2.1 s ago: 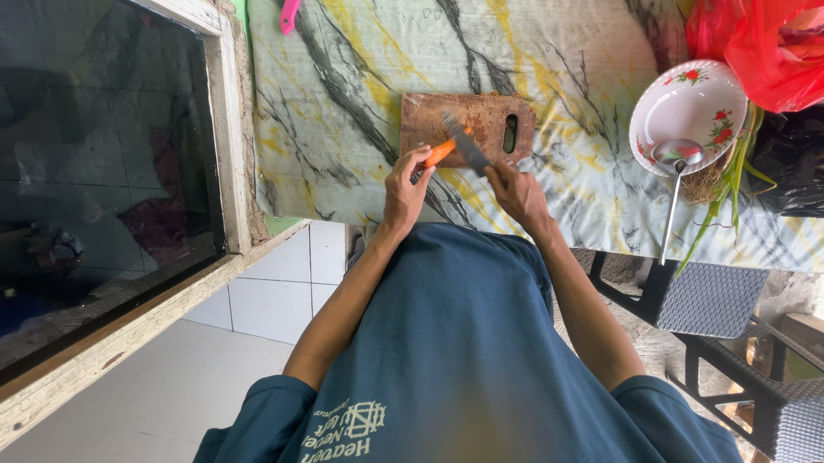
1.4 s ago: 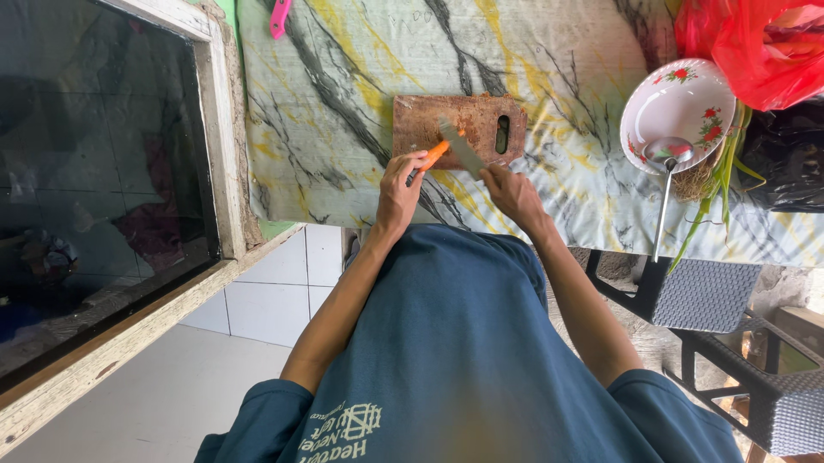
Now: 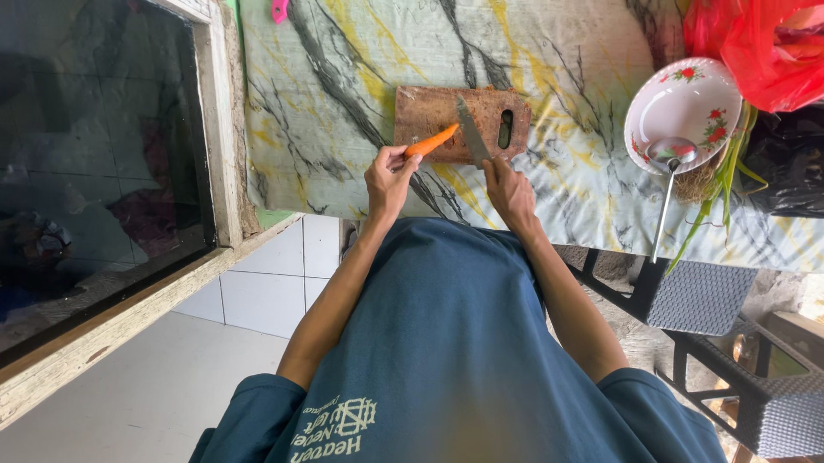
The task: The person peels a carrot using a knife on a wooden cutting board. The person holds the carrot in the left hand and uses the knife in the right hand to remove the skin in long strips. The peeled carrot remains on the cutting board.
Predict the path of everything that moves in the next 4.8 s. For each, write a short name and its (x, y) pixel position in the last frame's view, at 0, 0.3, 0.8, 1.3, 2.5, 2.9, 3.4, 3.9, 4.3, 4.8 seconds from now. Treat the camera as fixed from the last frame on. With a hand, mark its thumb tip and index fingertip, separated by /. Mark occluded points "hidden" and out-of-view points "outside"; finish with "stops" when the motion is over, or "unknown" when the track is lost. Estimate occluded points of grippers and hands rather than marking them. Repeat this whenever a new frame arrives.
kitchen knife: (476, 143) (470, 142) (457, 150) (476, 143) (501, 137) (468, 82) (503, 139) (514, 92) (517, 123) (539, 154)
left hand: (417, 154)/(408, 148) (411, 157)/(406, 155) (418, 157)/(409, 154) (414, 156)/(409, 159) (403, 156)/(402, 162) stops
right hand: (484, 164)/(485, 171) (480, 165)/(484, 173) (478, 166)/(483, 170) (482, 163)/(487, 169) (510, 157)/(516, 168) (480, 104)/(485, 104) (517, 160)/(529, 162) (527, 134)/(528, 114) (525, 168)/(526, 148) (549, 192)/(549, 187)

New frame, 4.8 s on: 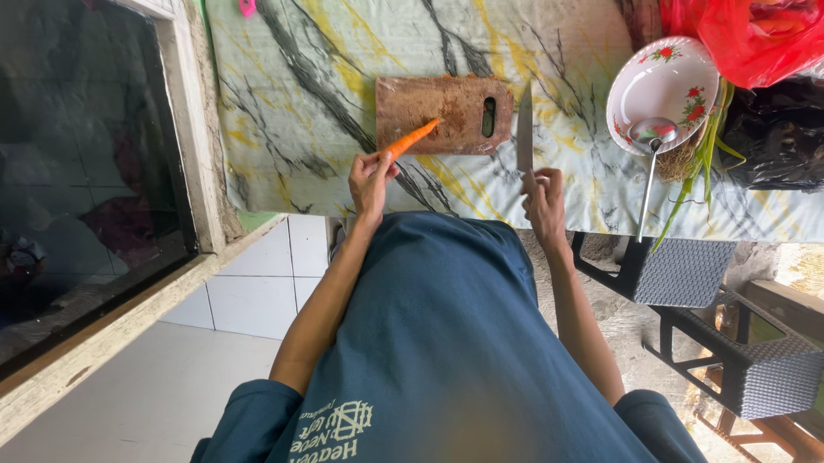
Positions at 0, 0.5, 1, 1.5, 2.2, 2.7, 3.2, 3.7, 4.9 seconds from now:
kitchen knife: (525, 144) (451, 129) (444, 131) (449, 140) (448, 140) (454, 132) (432, 149) (453, 129) (432, 156)
left hand: (387, 156)/(384, 157) (401, 153)/(388, 147) (402, 154)/(388, 148) (404, 159)/(391, 149) (401, 165)/(401, 159) (391, 155)/(387, 151) (392, 156)/(390, 156) (385, 157)/(386, 165) (406, 157)/(397, 142)
right hand: (537, 183)/(537, 178) (468, 161)/(469, 158) (461, 161)/(465, 157) (465, 155)/(477, 171) (465, 153)/(470, 172) (466, 149)/(469, 164) (459, 156)/(464, 170) (464, 150)/(468, 167) (458, 172)/(463, 185)

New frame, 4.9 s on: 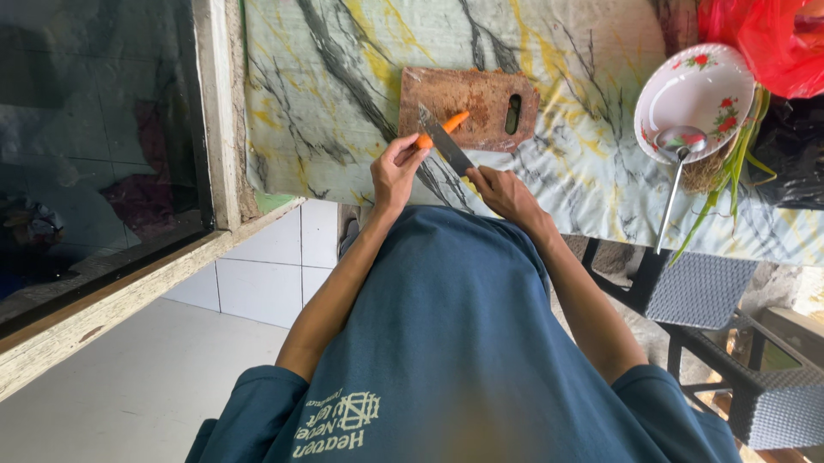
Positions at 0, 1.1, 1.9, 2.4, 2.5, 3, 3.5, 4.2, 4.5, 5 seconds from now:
kitchen knife: (452, 152) (464, 140) (472, 139) (451, 145) (468, 136) (453, 150) (480, 136) (486, 127) (470, 138) (469, 146)
left hand: (426, 152)/(418, 136) (430, 152)/(421, 140) (424, 149)/(418, 141) (420, 150)/(415, 143) (419, 150)/(415, 144) (412, 147)/(412, 146) (408, 146)/(408, 147) (403, 150)/(407, 155) (412, 155)/(409, 151) (417, 156)/(414, 146)
right hand: (477, 171)/(481, 184) (477, 162)/(480, 183) (483, 160)/(482, 173) (475, 161)/(474, 171) (477, 156)/(479, 166) (477, 168)/(480, 179) (489, 158)/(491, 170) (493, 155)/(501, 172) (484, 158)/(493, 177) (481, 170)/(489, 187)

